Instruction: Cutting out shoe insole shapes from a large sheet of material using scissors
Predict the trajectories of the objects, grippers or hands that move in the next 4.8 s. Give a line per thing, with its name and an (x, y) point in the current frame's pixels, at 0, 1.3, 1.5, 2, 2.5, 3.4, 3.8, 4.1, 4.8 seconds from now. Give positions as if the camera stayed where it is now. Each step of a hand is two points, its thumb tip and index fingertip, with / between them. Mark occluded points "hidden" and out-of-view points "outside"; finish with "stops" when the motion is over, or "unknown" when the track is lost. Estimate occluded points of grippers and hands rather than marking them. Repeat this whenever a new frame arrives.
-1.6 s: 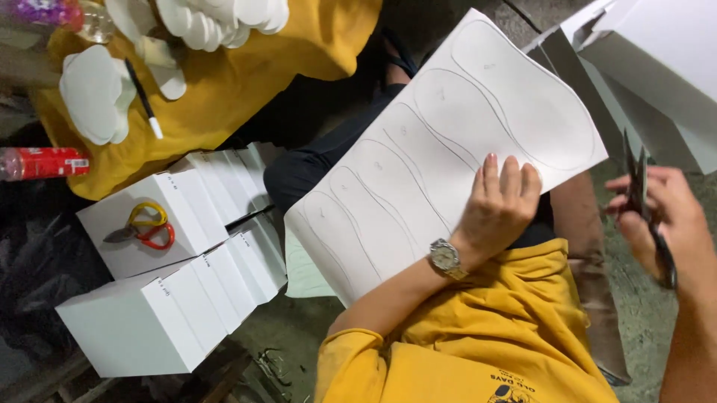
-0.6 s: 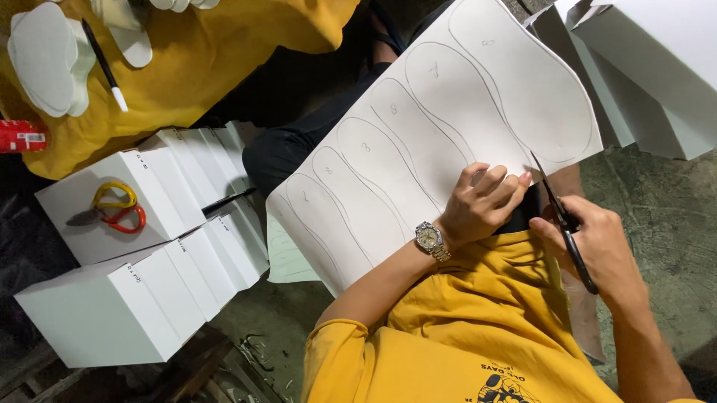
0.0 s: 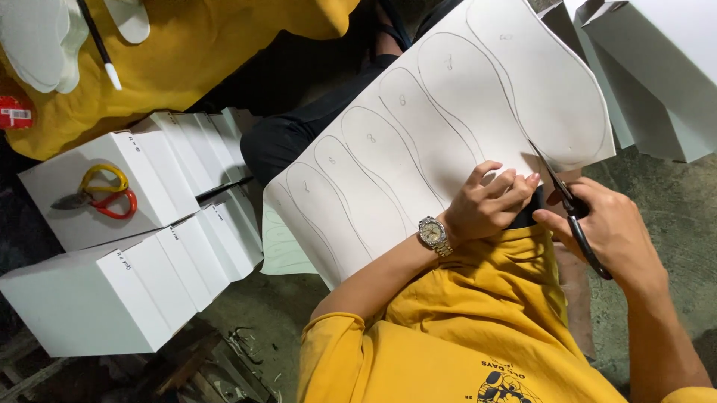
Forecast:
large black scissors: (563, 196) (562, 191) (563, 190) (556, 185) (555, 183) (542, 171) (541, 174) (540, 168) (536, 161)
left hand: (530, 187)/(538, 175) (531, 187)/(538, 180) (531, 188)/(538, 181) (529, 191)/(537, 183) (528, 192)/(536, 186) (522, 196)/(521, 202) (515, 204)/(523, 203) (518, 209)/(528, 207) (524, 223)/(529, 206)
right hand: (536, 214)/(561, 212) (537, 200)/(556, 214) (536, 196)/(555, 215) (532, 188)/(550, 211) (529, 187)/(554, 211) (520, 174)/(539, 201) (519, 175)/(555, 200) (523, 177)/(541, 193) (512, 162)/(551, 185)

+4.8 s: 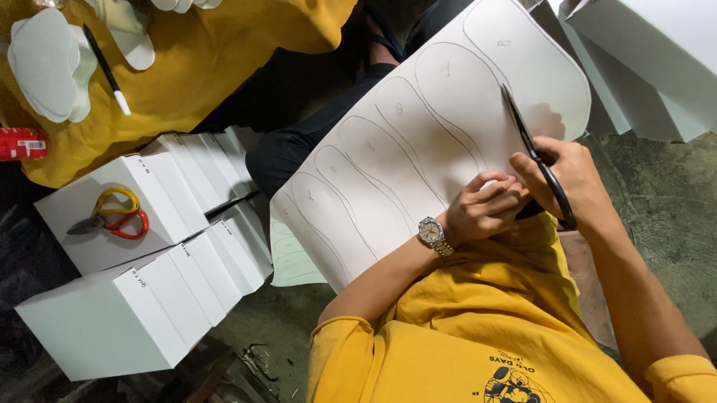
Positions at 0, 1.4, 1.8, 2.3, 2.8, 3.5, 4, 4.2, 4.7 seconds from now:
large black scissors: (532, 151) (532, 107) (522, 102) (525, 91) (521, 86) (493, 57) (491, 54) (487, 47) (486, 47)
large white sheet with traced insole outlines: (423, 148) (413, 165) (413, 166) (413, 164) (412, 162) (407, 150) (415, 155) stops
white insole cutout: hidden hidden hidden hidden hidden (495, 0) outside outside outside
left hand: (526, 213)/(531, 197) (516, 208)/(508, 215) (517, 208)/(515, 211) (521, 209)/(514, 212) (530, 204)/(524, 207) outside outside outside outside
right hand: (509, 154)/(550, 173) (501, 136)/(540, 134) (490, 123)/(544, 126) (495, 120)/(534, 116) (487, 114)/(531, 107) (455, 90)/(484, 67) (462, 92)/(520, 76) (453, 87)/(512, 75) (453, 91)/(524, 67)

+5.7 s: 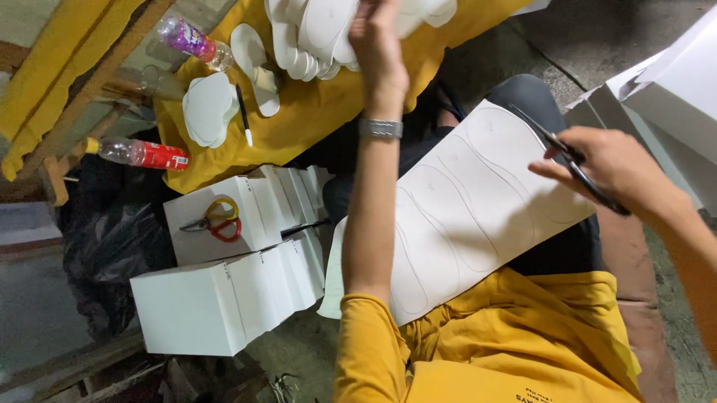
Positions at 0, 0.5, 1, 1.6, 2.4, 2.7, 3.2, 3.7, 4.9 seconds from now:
large black scissors: (563, 151) (614, 178) (610, 191) (660, 321) (605, 287) (607, 288) (599, 272) (594, 258) (592, 248)
large white sheet with traced insole outlines: (465, 210) (465, 210) (455, 213) (480, 205) (485, 203) (483, 204) (478, 204) stops
white insole cutout: (414, 13) (338, 40) hidden hidden hidden hidden hidden hidden hidden
left hand: outside (361, 78)/(311, 65) (516, 262)/(511, 231) (554, 245)/(561, 235) (562, 249)/(571, 245) (563, 248)/(571, 244) (565, 254)/(572, 247) (566, 262)/(569, 249) (559, 268)/(562, 264)
right hand: (530, 169)/(549, 166) (588, 179)/(594, 171) (579, 200)/(582, 191) (636, 318)/(662, 306) (576, 288)/(586, 297) (574, 294)/(601, 310) (568, 278)/(591, 296) (566, 259)/(588, 281) (562, 256)/(593, 266)

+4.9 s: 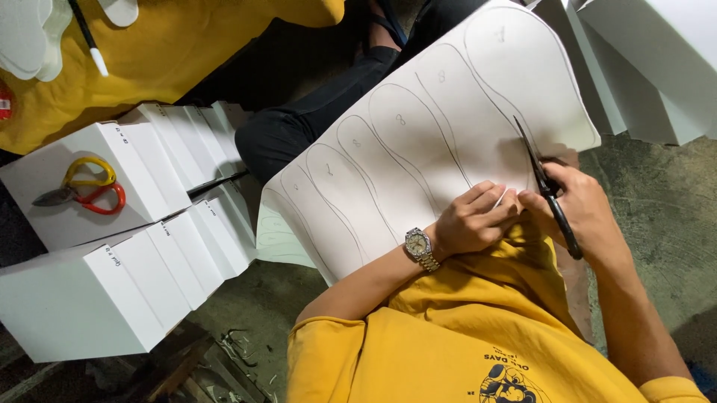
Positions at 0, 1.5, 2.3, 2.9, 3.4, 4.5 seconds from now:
large black scissors: (543, 182) (534, 142) (522, 132) (517, 127) (510, 122) (497, 105)
large white sheet with traced insole outlines: (428, 146) (419, 147) (416, 146) (412, 145) stops
left hand: (514, 209)/(517, 203) (518, 209)/(520, 204) (510, 209)/(508, 214) (511, 207)/(505, 215) (509, 209)/(506, 218) (513, 217)/(514, 217)
right hand: (516, 195)/(541, 200) (510, 167)/(542, 134) (489, 152)/(532, 159) (485, 139)/(533, 156) (479, 129)/(527, 150) (471, 109)/(510, 138)

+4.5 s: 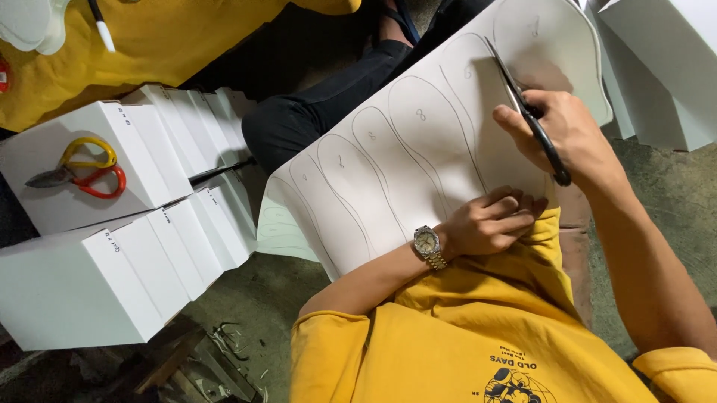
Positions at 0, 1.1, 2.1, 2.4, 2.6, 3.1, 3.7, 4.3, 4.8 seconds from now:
large black scissors: (520, 104) (515, 88) (528, 114) (528, 106) (515, 90) (515, 86) (509, 91) (501, 105) (509, 102)
large white sheet with traced insole outlines: (428, 146) (423, 156) (413, 164) (413, 165) (410, 164) (405, 161) (406, 181) stops
white insole cutout: hidden hidden (547, 40) (543, 38) (543, 31) (537, 29) (550, 19) outside outside
left hand: (529, 217)/(529, 217) (525, 225)/(528, 224) (530, 212)/(540, 206) (518, 220)/(518, 228) (526, 217)/(535, 216) (527, 222)/(522, 222) (536, 47)/(509, 30) outside outside
right hand: (493, 106)/(530, 138) (482, 92)/(530, 116) (498, 136)/(531, 112) (490, 116)/(548, 132) (476, 96)/(534, 124) (477, 98)/(536, 117) (528, 76)/(546, 111) (474, 130)/(514, 90) (491, 119)/(518, 96)

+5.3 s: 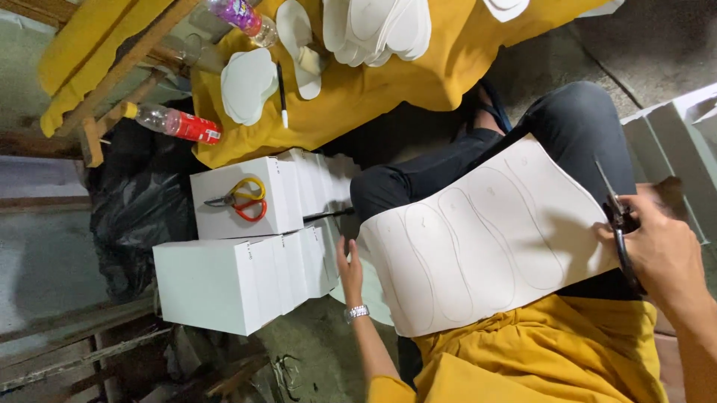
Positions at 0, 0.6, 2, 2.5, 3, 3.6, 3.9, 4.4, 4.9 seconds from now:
large black scissors: (615, 213) (664, 207) (669, 321) (658, 307) (663, 312) (659, 298) (657, 298) (656, 293) (655, 287)
large white sheet with traced insole outlines: (484, 241) (499, 227) (524, 206) (523, 208) stops
left hand: (352, 242)/(342, 236) (341, 215)/(352, 240) (613, 259)/(619, 256) (615, 263)/(619, 261) (615, 266)/(622, 262) (617, 270)/(625, 265) stops
right hand: (598, 231)/(620, 206) (633, 218)/(637, 207) (643, 324)/(648, 326) (627, 314)/(649, 327) (627, 324)/(651, 334) (627, 309)/(660, 327) (624, 307)/(642, 318) (623, 303)/(641, 312) (625, 294)/(650, 310)

